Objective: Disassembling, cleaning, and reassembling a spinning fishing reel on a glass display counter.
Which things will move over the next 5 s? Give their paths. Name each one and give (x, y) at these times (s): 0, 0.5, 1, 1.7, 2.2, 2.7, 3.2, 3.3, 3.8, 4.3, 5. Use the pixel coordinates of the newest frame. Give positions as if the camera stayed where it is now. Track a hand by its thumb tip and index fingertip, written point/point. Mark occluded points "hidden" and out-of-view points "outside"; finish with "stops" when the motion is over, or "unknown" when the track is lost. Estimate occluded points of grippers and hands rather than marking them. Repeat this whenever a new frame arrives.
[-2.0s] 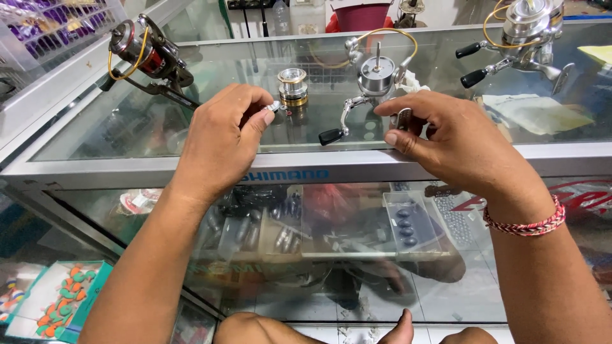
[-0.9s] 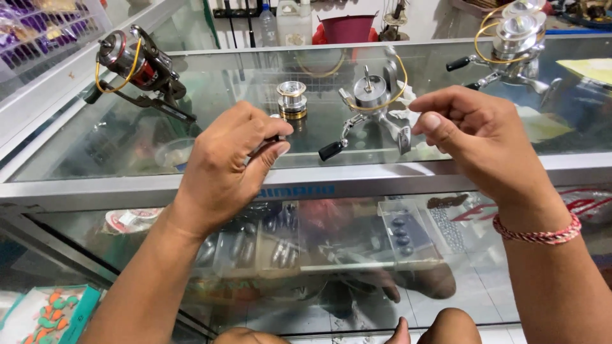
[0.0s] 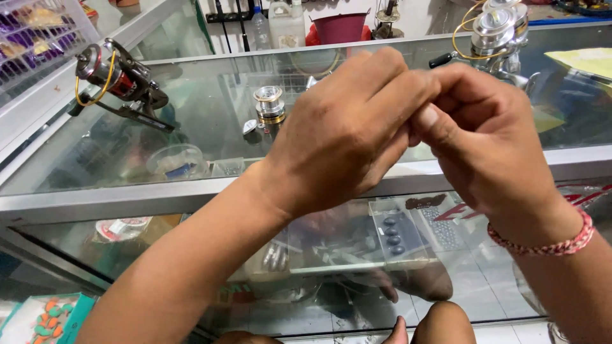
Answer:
small silver screw cap: (335, 108) (374, 92) (368, 109) (371, 105) (368, 106) (366, 110) hidden hidden hidden hidden hidden
left hand: (411, 104)/(431, 89) (327, 61)/(324, 52) (356, 75)/(356, 89) (335, 95)/(353, 75) (349, 88)/(356, 92) (349, 95)/(354, 95) stops
right hand: (420, 117)/(411, 102) (375, 106)/(368, 96) (369, 111)/(365, 102) (370, 110)/(364, 102) (367, 113)/(359, 105) (368, 114)/(363, 109) (368, 114)/(380, 118) (368, 117)/(377, 119) (383, 122)/(371, 99) (377, 107)/(370, 97) (375, 115)/(363, 79)

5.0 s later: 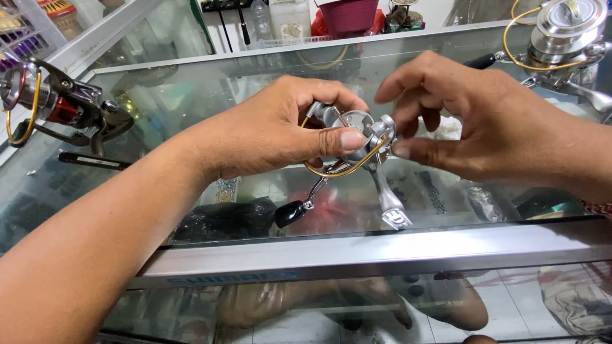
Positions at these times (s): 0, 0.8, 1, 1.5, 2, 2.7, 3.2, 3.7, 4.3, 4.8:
left hand: (361, 140)/(370, 124) (363, 140)/(370, 129) (361, 141)/(370, 129) (361, 141)/(368, 128) (362, 141)/(369, 127) (362, 143)/(368, 128) (362, 144)/(365, 134) stops
right hand: (399, 152)/(383, 102) (400, 148)/(377, 104) (404, 156)/(375, 105) (399, 149)/(377, 103) (401, 150)/(376, 102) (407, 124)/(376, 96) (394, 159)/(396, 142) (398, 169)/(390, 142) (399, 184)/(384, 145) (401, 192)/(394, 151)

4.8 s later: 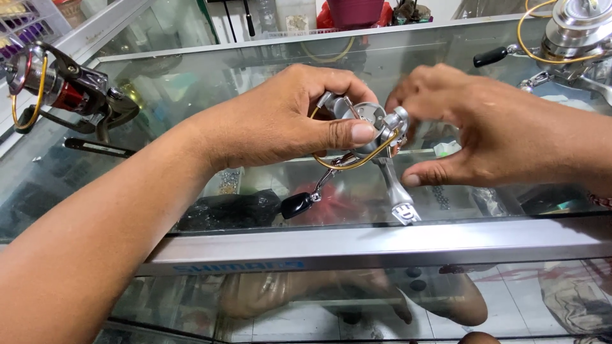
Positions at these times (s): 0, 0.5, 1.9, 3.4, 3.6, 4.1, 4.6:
right hand: (407, 184)/(401, 143) (408, 183)/(391, 122) (433, 145)/(402, 126) (433, 146)/(395, 131) (434, 148)/(399, 128) (405, 163)/(400, 158) (423, 152)/(397, 130)

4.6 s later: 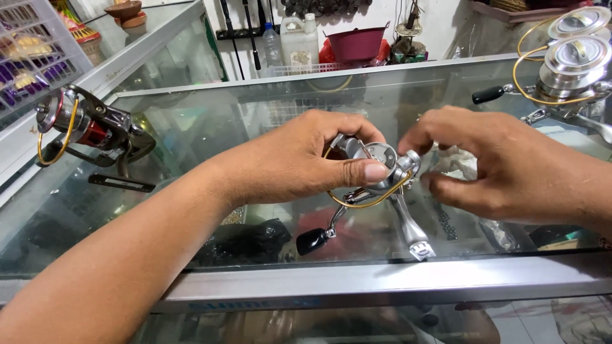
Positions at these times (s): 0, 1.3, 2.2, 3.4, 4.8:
left hand: (387, 171)/(383, 166) (387, 172)/(386, 166) (382, 157)/(359, 145) (373, 163)/(357, 156) outside
right hand: (428, 185)/(402, 164) (414, 186)/(402, 167) (416, 188)/(407, 166) (408, 179)/(417, 179) (411, 180)/(437, 180)

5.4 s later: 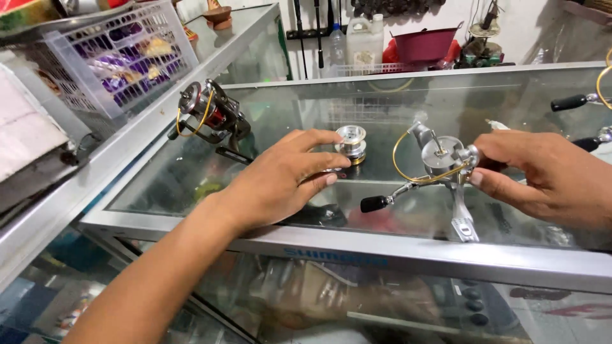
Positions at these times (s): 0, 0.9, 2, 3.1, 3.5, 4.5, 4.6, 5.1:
left hand: (332, 177)/(349, 163) (335, 170)/(345, 165) (340, 165)/(330, 169) (341, 165)/(329, 167) (349, 145)/(353, 144) (432, 126)/(443, 123) stops
right hand: (474, 172)/(487, 179) (474, 175)/(497, 182) (475, 179)/(482, 189) (475, 179)/(495, 189) (474, 178)/(491, 187) (472, 179)/(479, 187) stops

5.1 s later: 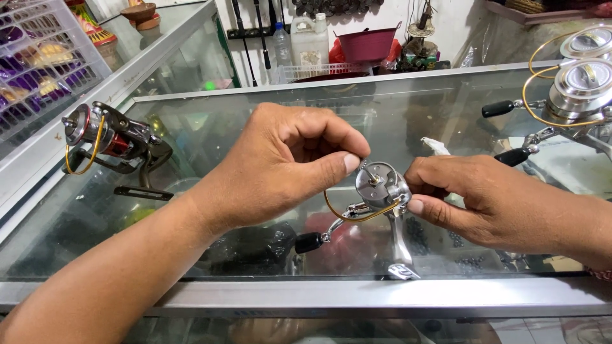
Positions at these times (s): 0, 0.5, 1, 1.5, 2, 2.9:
tiny metal shaft washer: (363, 162) (365, 162) (360, 160) (358, 159) (359, 160) (370, 178)
left hand: (358, 162)/(366, 157) (360, 164)/(364, 159) (354, 158)/(367, 158) (352, 164)/(369, 152) (355, 168)/(366, 150) (362, 180)/(370, 167)

